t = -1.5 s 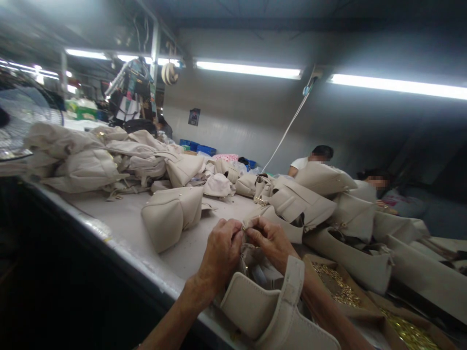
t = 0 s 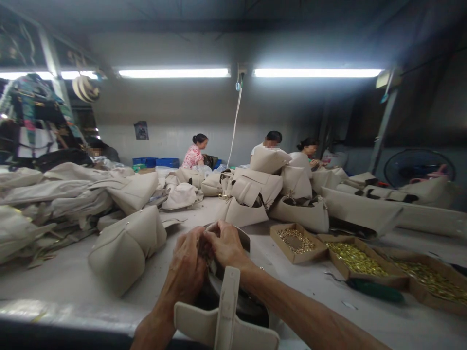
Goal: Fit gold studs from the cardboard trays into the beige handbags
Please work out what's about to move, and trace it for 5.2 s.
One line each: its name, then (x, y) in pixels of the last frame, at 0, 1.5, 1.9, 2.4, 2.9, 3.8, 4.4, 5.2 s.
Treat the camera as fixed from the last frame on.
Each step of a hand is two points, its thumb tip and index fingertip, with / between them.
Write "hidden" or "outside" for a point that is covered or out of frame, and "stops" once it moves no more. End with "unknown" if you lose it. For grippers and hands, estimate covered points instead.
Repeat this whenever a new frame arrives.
beige handbag with flap and strap: (230, 297) (223, 279) (209, 315) (206, 307) (205, 302) (212, 310) (196, 332) (194, 348)
left hand: (195, 254)/(203, 232) (171, 273)/(179, 256) (152, 274)/(151, 268) (155, 264)/(162, 260) (155, 264)/(163, 257) (161, 270)/(167, 259) (163, 258)/(169, 241) (257, 257)/(263, 259)
right hand: (205, 235)/(206, 236) (198, 240)/(200, 243) (174, 267)/(178, 270) (170, 273)/(166, 279) (168, 273)/(165, 280) (166, 273)/(180, 268) (200, 243)/(205, 243) unknown

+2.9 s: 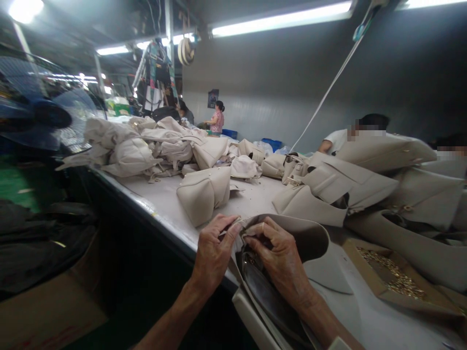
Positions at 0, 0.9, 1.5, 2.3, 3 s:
beige handbag with flap and strap: (288, 287) (294, 299) (278, 309) (270, 319) (263, 327)
left hand: (240, 223)/(244, 220) (245, 231)/(249, 223) (246, 220)/(251, 207) (465, 308)/(458, 310) (299, 245)/(282, 254)
right hand: (248, 237)/(246, 241) (246, 235)/(257, 236) (300, 226)/(307, 229) unknown

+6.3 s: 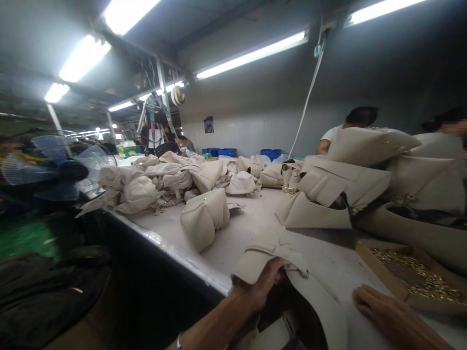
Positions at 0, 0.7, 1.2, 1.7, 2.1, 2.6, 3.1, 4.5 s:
beige handbag with flap and strap: (291, 315) (305, 345) (306, 343) (304, 338) (305, 344) outside (309, 347) (294, 320)
right hand: (359, 302)/(362, 318) (318, 278)/(317, 281) (310, 276)/(306, 277) (308, 274)/(306, 281) (312, 274)/(313, 282) (294, 263)/(300, 265) (305, 258)/(299, 254) (292, 256)/(296, 258)

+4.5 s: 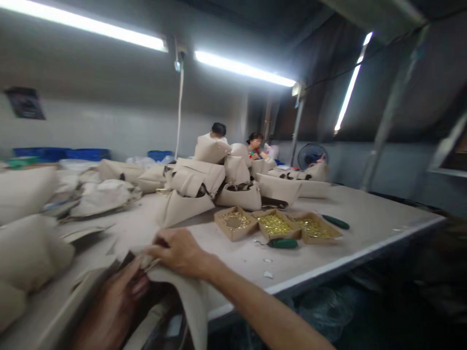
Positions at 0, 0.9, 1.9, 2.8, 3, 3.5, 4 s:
beige handbag with flap and strap: (146, 311) (158, 332) outside (164, 344) (166, 331) (184, 334) (149, 327)
left hand: (150, 261)/(148, 262) (143, 252)/(140, 271) (146, 252)/(140, 271) (124, 318)/(132, 299) (96, 298)/(130, 300) outside outside
right hand: (145, 252)/(154, 251) (152, 248)/(158, 250) (150, 248)/(162, 247) (168, 281)/(167, 272) (180, 268)/(182, 258) (195, 243)/(193, 245) (201, 272)/(200, 249)

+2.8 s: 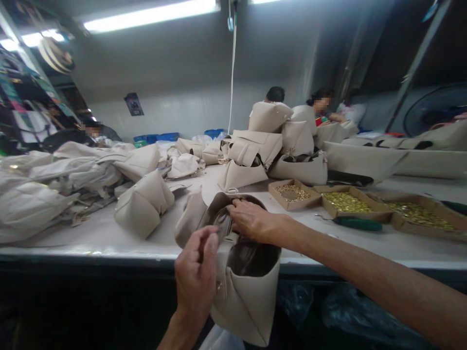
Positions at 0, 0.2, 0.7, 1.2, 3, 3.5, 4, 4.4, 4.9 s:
beige handbag with flap and strap: (237, 262) (238, 256) (251, 261) (227, 248) (230, 251) (230, 252) (228, 247) (236, 248) (238, 253)
left hand: (214, 235)/(216, 227) (198, 218)/(215, 227) (244, 299)/(251, 282) (183, 241)/(198, 245) unknown
right hand: (235, 226)/(233, 221) (244, 220)/(243, 214) (255, 204)/(252, 205) (263, 225)/(260, 208) (257, 234)/(254, 234) (265, 209)/(258, 209) (266, 185)/(265, 180) (273, 187)/(271, 183) (285, 188)/(282, 185)

